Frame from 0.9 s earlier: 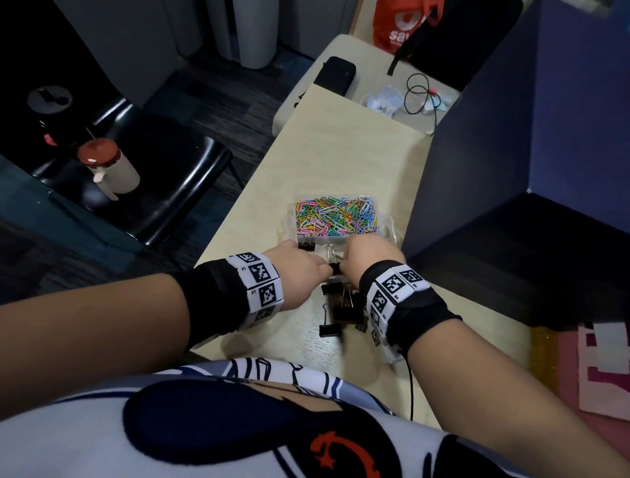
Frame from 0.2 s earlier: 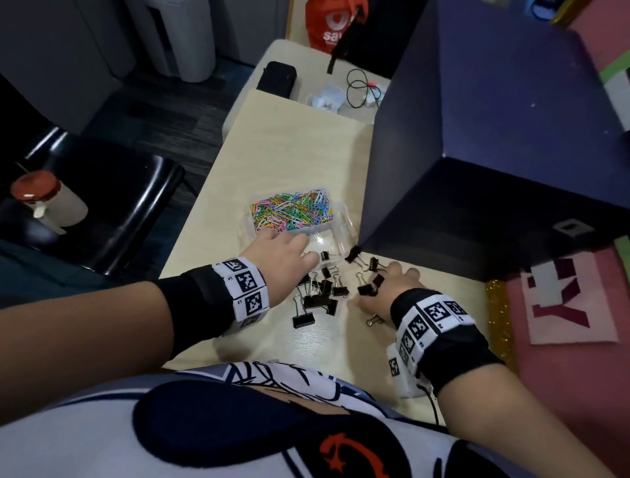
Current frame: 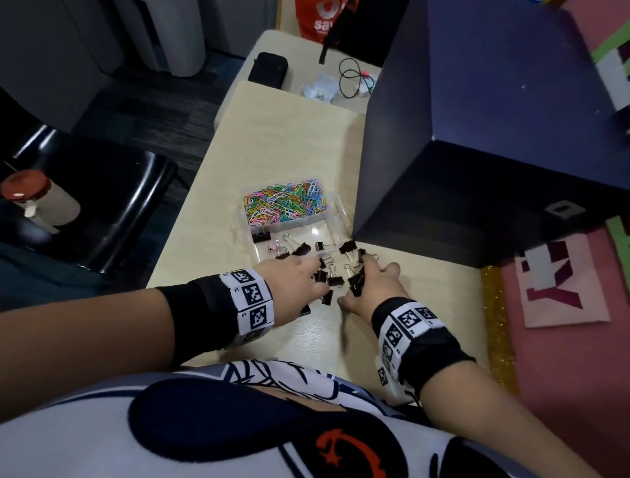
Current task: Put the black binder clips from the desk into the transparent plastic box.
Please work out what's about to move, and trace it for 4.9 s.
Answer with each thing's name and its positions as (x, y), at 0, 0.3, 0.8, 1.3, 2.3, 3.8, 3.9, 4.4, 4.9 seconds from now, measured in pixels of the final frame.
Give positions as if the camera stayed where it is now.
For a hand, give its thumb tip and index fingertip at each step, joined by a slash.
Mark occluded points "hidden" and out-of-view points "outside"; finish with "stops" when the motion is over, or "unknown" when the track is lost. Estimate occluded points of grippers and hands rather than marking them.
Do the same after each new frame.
bunch of black binder clips: (326, 279) (330, 280) (328, 275) (292, 243) stops
left hand: (297, 298)/(321, 282) (288, 297)/(315, 288) (292, 293)/(301, 292) (287, 236)/(288, 245) (280, 285)/(296, 278) (305, 262)/(292, 240) (300, 247)/(284, 226) (307, 317)/(325, 302) (285, 293)/(295, 288)
right hand: (340, 299)/(362, 259) (347, 290)/(353, 275) (335, 249)/(339, 240) (325, 277)/(343, 233) (359, 272)/(358, 270) (332, 243)/(329, 230) (327, 233)/(325, 219) (337, 315)/(359, 278) (333, 285)/(330, 272)

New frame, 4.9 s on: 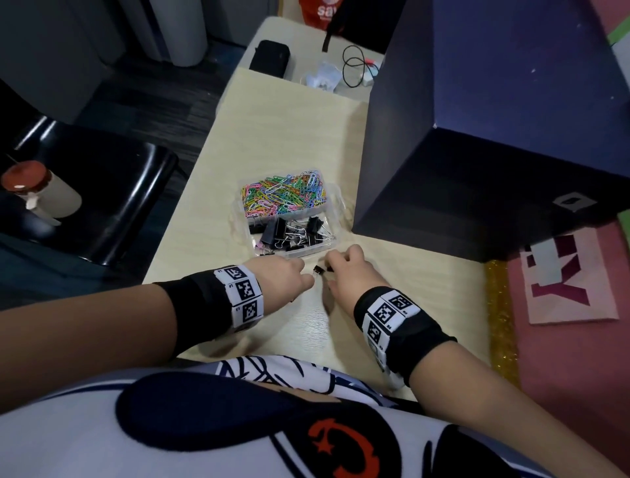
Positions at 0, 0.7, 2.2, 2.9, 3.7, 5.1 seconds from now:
transparent plastic box with colored paper clips: (287, 214) (287, 214) (287, 214) (287, 214) (287, 214) (316, 282)
small black binder clip: (319, 269) (319, 269) (319, 269) (313, 269) (306, 269) hidden
left hand: (283, 286)/(293, 281) (288, 240)/(286, 229) (287, 257)/(273, 255) (306, 281)/(315, 274) (296, 264)/(290, 251) (272, 259)/(272, 260)
right hand: (332, 278)/(329, 265) (334, 218)/(336, 214) (375, 253)/(381, 249) (380, 310)/(374, 298) (333, 231)/(336, 219) (366, 271)/(373, 275)

